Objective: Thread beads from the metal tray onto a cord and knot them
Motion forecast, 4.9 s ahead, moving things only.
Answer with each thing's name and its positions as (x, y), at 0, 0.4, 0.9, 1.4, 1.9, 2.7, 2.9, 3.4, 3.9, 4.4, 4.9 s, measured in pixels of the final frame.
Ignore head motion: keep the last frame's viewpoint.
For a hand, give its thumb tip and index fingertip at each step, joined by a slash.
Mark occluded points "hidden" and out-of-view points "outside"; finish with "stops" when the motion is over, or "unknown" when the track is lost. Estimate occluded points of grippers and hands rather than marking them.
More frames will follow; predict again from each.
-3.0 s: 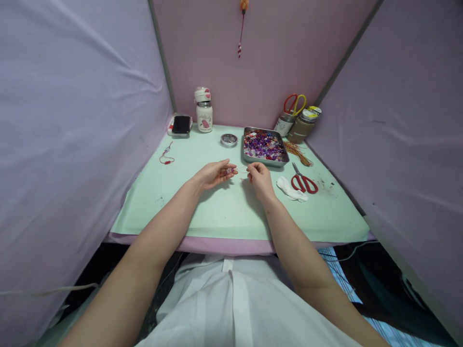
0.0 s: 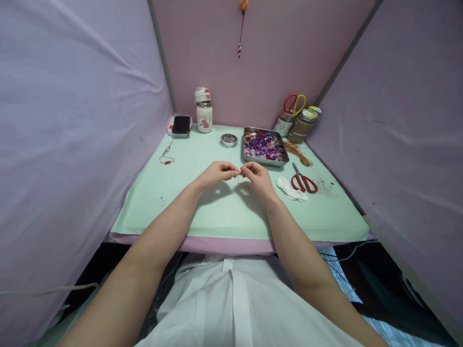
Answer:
thin tan cord with beads: (239, 176) (239, 173) (230, 176) (227, 178) (224, 179) (234, 173) (234, 173) (236, 175) (237, 176) (237, 179) (235, 182)
left hand: (239, 173)/(239, 174) (238, 169)/(238, 169) (235, 169)/(235, 170) (236, 171)/(233, 173) (232, 167)/(230, 169) (235, 167)/(235, 167) (235, 167)/(236, 167) (237, 169)/(238, 170) (238, 172)/(240, 173) (241, 177)/(241, 177) (240, 173)/(242, 172)
right hand: (242, 167)/(243, 171) (240, 170)/(240, 174) (237, 177)/(229, 176) (228, 181)/(223, 184) (221, 190)/(220, 193) (236, 174)/(235, 182) (236, 173)/(235, 181) (238, 167)/(237, 177) (239, 169)/(239, 168) (258, 158)/(260, 160) (247, 164)/(252, 166)

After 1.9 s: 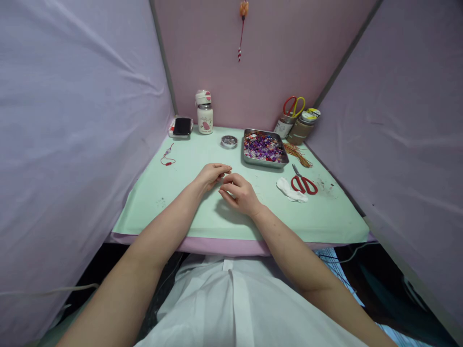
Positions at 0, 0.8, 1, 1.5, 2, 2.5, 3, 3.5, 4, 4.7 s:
thin tan cord with beads: (225, 180) (235, 174) (235, 174) (237, 176) (238, 177) (238, 180) (236, 183) (238, 176) (240, 171) (239, 170)
left hand: (233, 169)/(231, 170) (235, 168)/(236, 168) (235, 168)/(236, 168) (237, 170)/(238, 171) (239, 173)/(240, 174) (241, 178)/(241, 178) (241, 174)/(242, 173) (241, 171)/(240, 172) (239, 171)/(240, 170) (235, 167)/(238, 166)
right hand: (222, 191)/(221, 194) (236, 175)/(236, 183) (236, 174)/(236, 182) (239, 168)/(237, 178) (240, 170)/(239, 169) (258, 159)/(260, 161) (247, 165)/(253, 168) (252, 166)/(253, 164) (244, 167)/(244, 169) (243, 169)/(245, 168)

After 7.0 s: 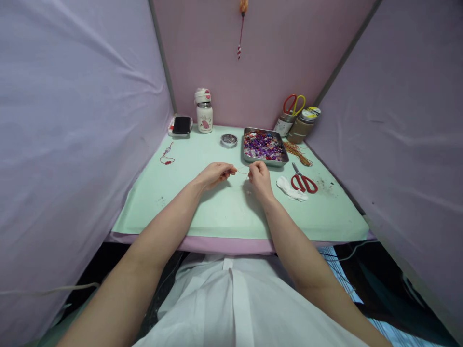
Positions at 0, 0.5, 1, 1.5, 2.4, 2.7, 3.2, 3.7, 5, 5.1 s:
thin tan cord with beads: (242, 173) (240, 169) (235, 174) (238, 167) (235, 166) (236, 166) (236, 163) (238, 166) (233, 175) (235, 176)
left hand: (234, 168)/(236, 172) (235, 168)/(232, 171) (237, 170)/(235, 172) (230, 169)/(233, 162) (223, 160)/(228, 159) (223, 161)/(228, 158) (221, 159)/(225, 159) (216, 169)/(219, 168) (215, 167)/(217, 163) (227, 165)/(229, 163)
right hand: (252, 165)/(253, 169) (249, 167)/(249, 170) (235, 173)/(234, 172) (245, 167)/(243, 172) (243, 168)/(242, 174) (242, 169)/(241, 175) (253, 164)/(251, 169) (266, 161)/(264, 164) (256, 162)/(251, 163) (251, 165)/(246, 165)

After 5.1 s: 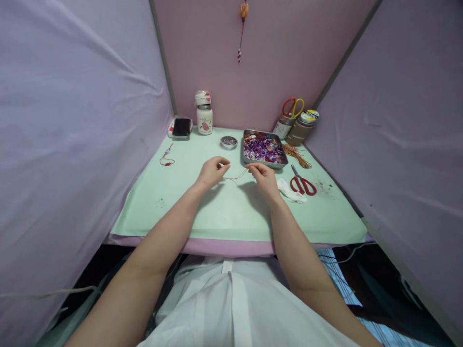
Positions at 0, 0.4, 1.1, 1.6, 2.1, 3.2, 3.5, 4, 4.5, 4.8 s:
left hand: (227, 167)/(229, 165) (240, 174)/(239, 176) (232, 162)/(231, 164) (236, 169)/(236, 165) (238, 172)/(238, 173) (228, 157)/(225, 160) (229, 157)/(225, 161) (228, 157)/(225, 161) (226, 156)/(223, 159) (225, 155)/(222, 159)
right hand: (251, 167)/(246, 167) (245, 170)/(240, 171) (243, 172)/(243, 169) (245, 170)/(245, 173) (244, 170)/(243, 174) (255, 150)/(252, 150) (245, 155)/(243, 155) unknown

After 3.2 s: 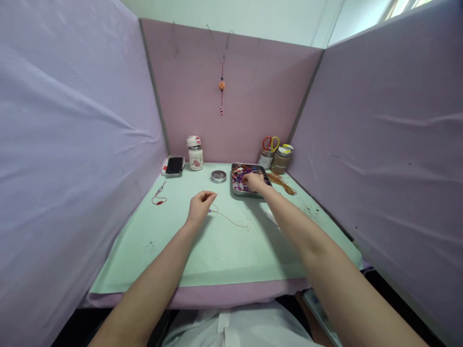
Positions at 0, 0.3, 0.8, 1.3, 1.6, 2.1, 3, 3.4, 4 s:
left hand: (218, 194)/(215, 197) (218, 194)/(216, 197) (218, 194)/(216, 197) (216, 193)/(214, 196) (215, 192)/(213, 195) (216, 193)/(214, 196) (222, 200)/(222, 201) (222, 202)/(223, 202) (224, 203)/(223, 205)
right hand: (244, 182)/(242, 183) (236, 188)/(233, 187) unknown

